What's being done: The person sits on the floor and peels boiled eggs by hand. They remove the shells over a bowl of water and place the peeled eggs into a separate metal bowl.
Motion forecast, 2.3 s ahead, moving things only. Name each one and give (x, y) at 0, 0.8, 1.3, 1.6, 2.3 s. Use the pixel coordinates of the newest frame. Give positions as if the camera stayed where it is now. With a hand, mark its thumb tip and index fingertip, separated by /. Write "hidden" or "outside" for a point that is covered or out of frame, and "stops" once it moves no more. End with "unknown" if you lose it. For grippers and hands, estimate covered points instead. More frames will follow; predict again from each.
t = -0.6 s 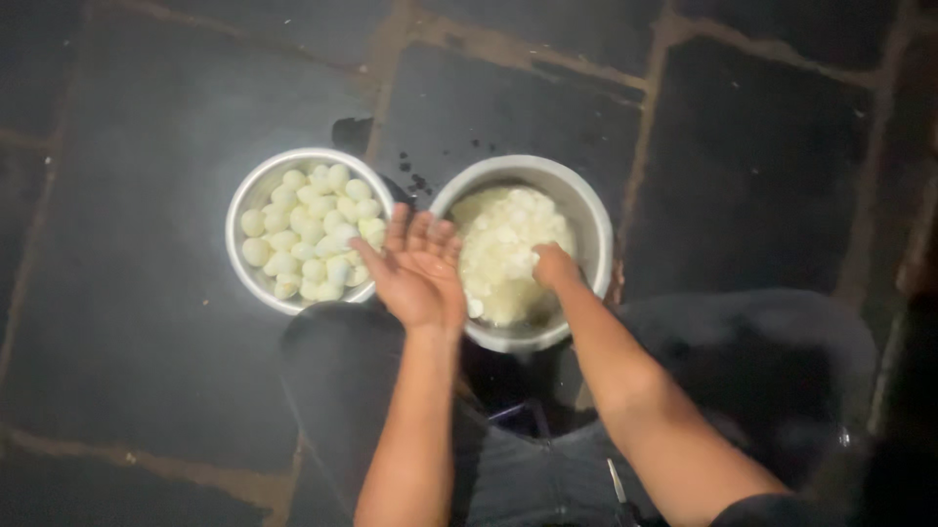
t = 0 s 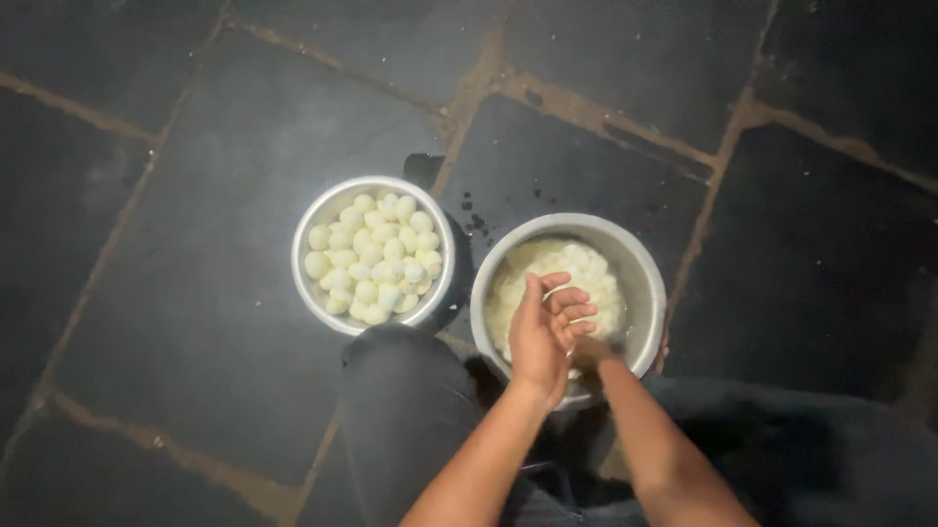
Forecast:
white boiled egg: hidden hidden (576, 318) (571, 336) (606, 335)
left hand: (526, 276)/(567, 276) (548, 314)/(569, 313) (566, 323)/(571, 294) (545, 292)/(574, 320) (584, 332)/(601, 311)
right hand: (559, 364)/(559, 359) (552, 387)/(553, 382) (574, 299)/(585, 305) (580, 387)/(579, 338) (601, 360)/(602, 321)

